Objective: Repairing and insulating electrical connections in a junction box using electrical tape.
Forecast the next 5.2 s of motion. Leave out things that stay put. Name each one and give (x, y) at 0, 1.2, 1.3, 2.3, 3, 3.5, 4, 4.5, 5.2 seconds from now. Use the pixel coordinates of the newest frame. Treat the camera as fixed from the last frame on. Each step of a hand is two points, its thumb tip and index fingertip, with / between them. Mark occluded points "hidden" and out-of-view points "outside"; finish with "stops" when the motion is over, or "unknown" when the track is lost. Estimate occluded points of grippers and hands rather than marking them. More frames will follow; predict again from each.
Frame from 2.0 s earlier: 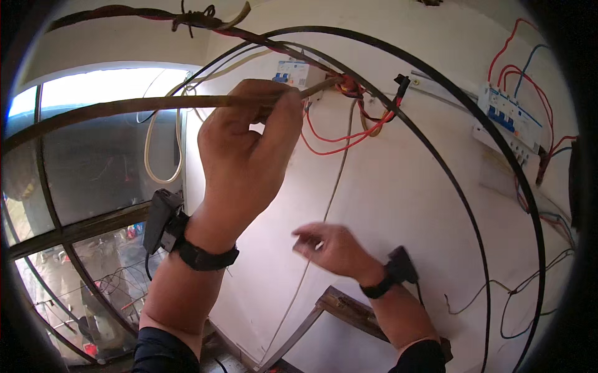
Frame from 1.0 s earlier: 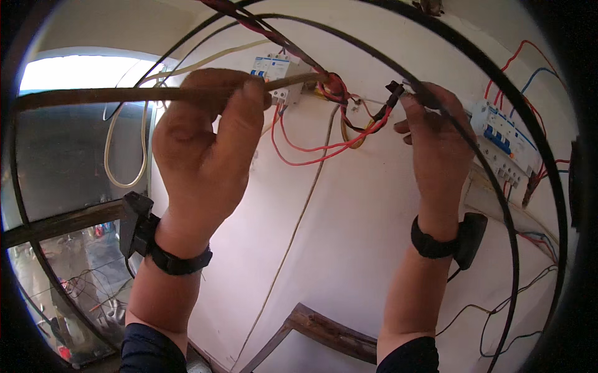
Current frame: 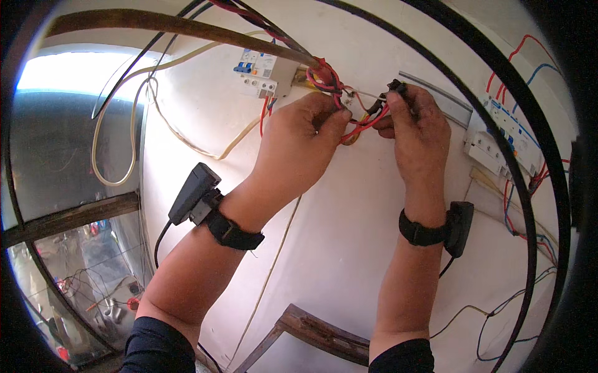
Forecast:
red wire with stripped end: (348, 136) (302, 160) (300, 158) (293, 159) (293, 159) (303, 157) (343, 148) stops
spliced bundle of red and yellow wires: (374, 118) (370, 119) (368, 118) (346, 131) (359, 123) (373, 121) (374, 128) (367, 128) (365, 125)
black electrical tape: (395, 89) (392, 89) (392, 85) hidden (387, 87) (393, 92) (392, 99) (385, 100) (385, 97)
left hand: (341, 116)/(339, 118) (311, 90)/(313, 81) (310, 87)/(313, 79) (316, 87)/(324, 82) (312, 88)/(317, 81) (302, 129)/(306, 122) (331, 155)/(335, 144) (326, 158)/(330, 146) (326, 154)/(331, 143)
right hand: (392, 93)/(391, 95) (383, 101)/(386, 93) (384, 99)/(393, 84) (343, 84)/(336, 71) (362, 87)/(361, 60) (392, 95)/(391, 98) (388, 109)/(389, 95) (385, 124)/(378, 117) (343, 131)/(343, 126)

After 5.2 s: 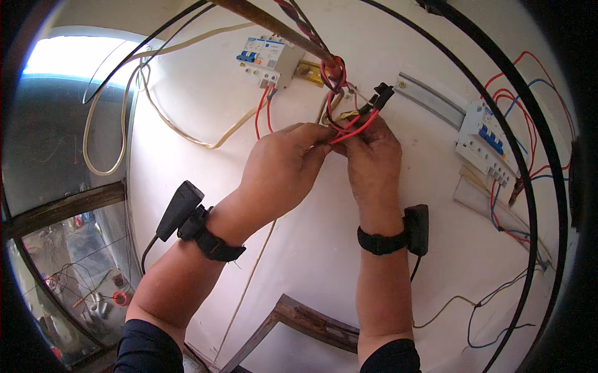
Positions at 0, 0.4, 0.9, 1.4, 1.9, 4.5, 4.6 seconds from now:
red wire with stripped end: (336, 141) (335, 144) (302, 163) (285, 173) stops
spliced bundle of red and yellow wires: (364, 121) (365, 124) (364, 125) stops
black electrical tape: (383, 95) (383, 96) (390, 94) (392, 102) (393, 103) (388, 94) (388, 94)
left hand: (325, 147)/(329, 137) (327, 150)/(332, 137) (303, 163)/(303, 141) (263, 167)/(261, 156) (277, 151)/(278, 139) (277, 327)/(274, 305) (278, 327)/(275, 305)
right hand: (341, 126)/(341, 120) (362, 127)/(349, 115) (359, 123)/(347, 116) (361, 128)/(348, 121) (360, 126)/(344, 117) (280, 298)/(288, 273) (280, 303)/(289, 280)

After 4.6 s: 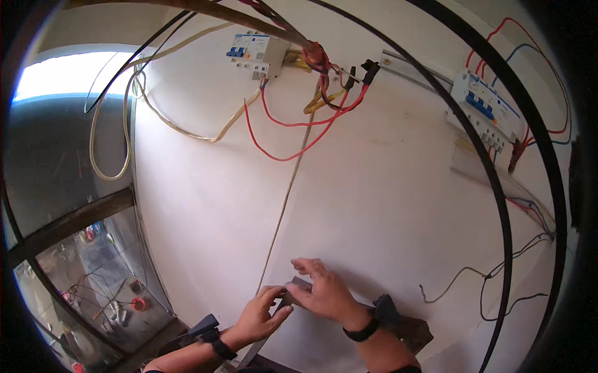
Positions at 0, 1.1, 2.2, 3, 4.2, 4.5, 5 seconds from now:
red wire with stripped end: (285, 159) (285, 159) (285, 159) (278, 160) (316, 141) (314, 142) (305, 140)
black electrical tape: (370, 71) (370, 71) (370, 71) (370, 71) (364, 72) (365, 78) (367, 88)
left hand: (289, 309)/(284, 288) (266, 286)/(264, 273) (298, 54)/(288, 56) (266, 165)/(262, 162) (313, 147)/(313, 140) (308, 146)/(309, 139) (300, 144)/(302, 137)
right hand: (289, 285)/(295, 261) (284, 297)/(291, 284) (286, 294)/(294, 281) (285, 296)/(293, 282) (375, 71)/(373, 58) (368, 69)/(358, 62) (364, 69)/(350, 70)

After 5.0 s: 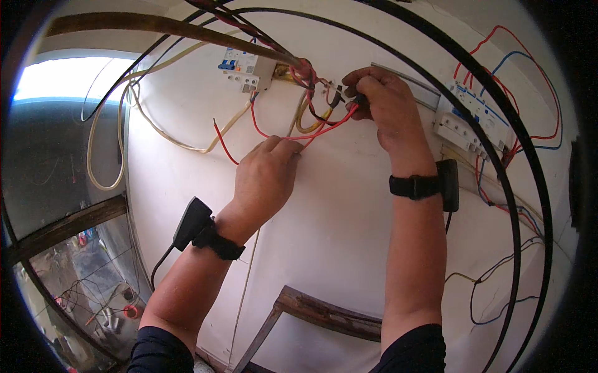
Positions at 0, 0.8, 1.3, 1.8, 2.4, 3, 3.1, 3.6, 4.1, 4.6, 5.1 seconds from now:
red wire with stripped end: (299, 152) (272, 177) (265, 180) (249, 174) stops
black electrical tape: (361, 102) (358, 89) (354, 99) (356, 98) (354, 102) (348, 96) (347, 99) (354, 99) (346, 99) (348, 113) (334, 90)
left hand: (294, 156)/(296, 150) (344, 125)/(342, 105) (342, 120)/(339, 105) (336, 123)/(338, 108) (337, 122)/(335, 105) (334, 123)/(337, 107) (333, 123)/(337, 107) (333, 126)/(334, 108) stops
right hand: (358, 82)/(344, 82) (364, 88)/(356, 82) (359, 93)/(361, 102) (371, 89)/(374, 93) (363, 116)/(363, 115) (351, 86)/(362, 90) (353, 85)/(359, 92) (373, 77)/(380, 82) (353, 112)/(346, 99) (361, 142)/(366, 138) (333, 57)/(327, 62)

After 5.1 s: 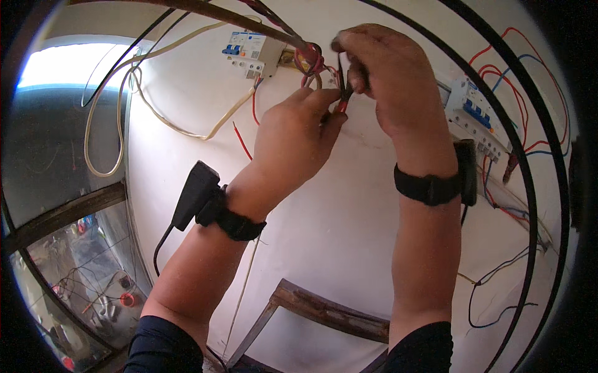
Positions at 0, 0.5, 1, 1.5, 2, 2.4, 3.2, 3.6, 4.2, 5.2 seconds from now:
red wire with stripped end: (250, 159) (250, 162) (250, 159) (250, 156) (250, 162) (247, 161) (246, 158) (248, 159) (325, 155) (325, 155)
black electrical tape: (342, 78) (354, 90) (355, 93) (354, 100) (354, 107) (349, 94) (353, 93) (356, 93) (352, 78) (348, 95)
left hand: (337, 118)/(337, 101) (336, 125)/(338, 102) (335, 122)/(334, 103) (331, 119)/(335, 106) (332, 120)/(336, 106) (331, 122)/(335, 106) (330, 122)/(336, 106) (332, 123)/(336, 107) (326, 121)/(332, 105) (324, 121)/(331, 107)
right hand: (343, 45)/(336, 50) (358, 78)/(365, 82) (363, 101)/(368, 89) (360, 115)/(358, 109) (375, 102)/(365, 93) (362, 108)/(354, 83) (369, 101)/(365, 88) (379, 86)/(382, 80) (363, 53)/(364, 48) (353, 100)/(350, 87)

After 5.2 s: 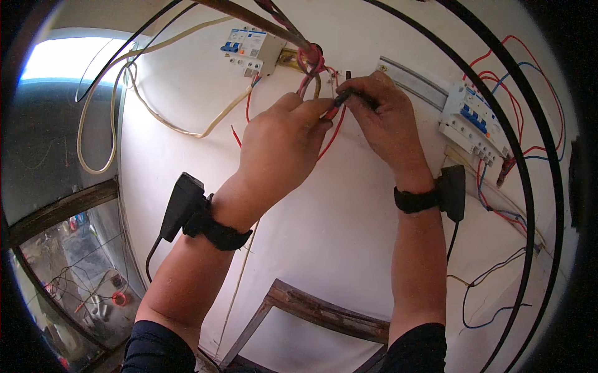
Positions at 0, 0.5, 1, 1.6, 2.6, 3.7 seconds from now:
black electrical tape: (344, 96) (350, 105) (354, 86) (351, 118) (357, 90) (343, 93)
right hand: (349, 101)/(346, 88) (356, 116)/(360, 114) (364, 83)/(370, 78) (372, 156)/(374, 154) (364, 113)/(362, 83) (349, 103)/(336, 70)

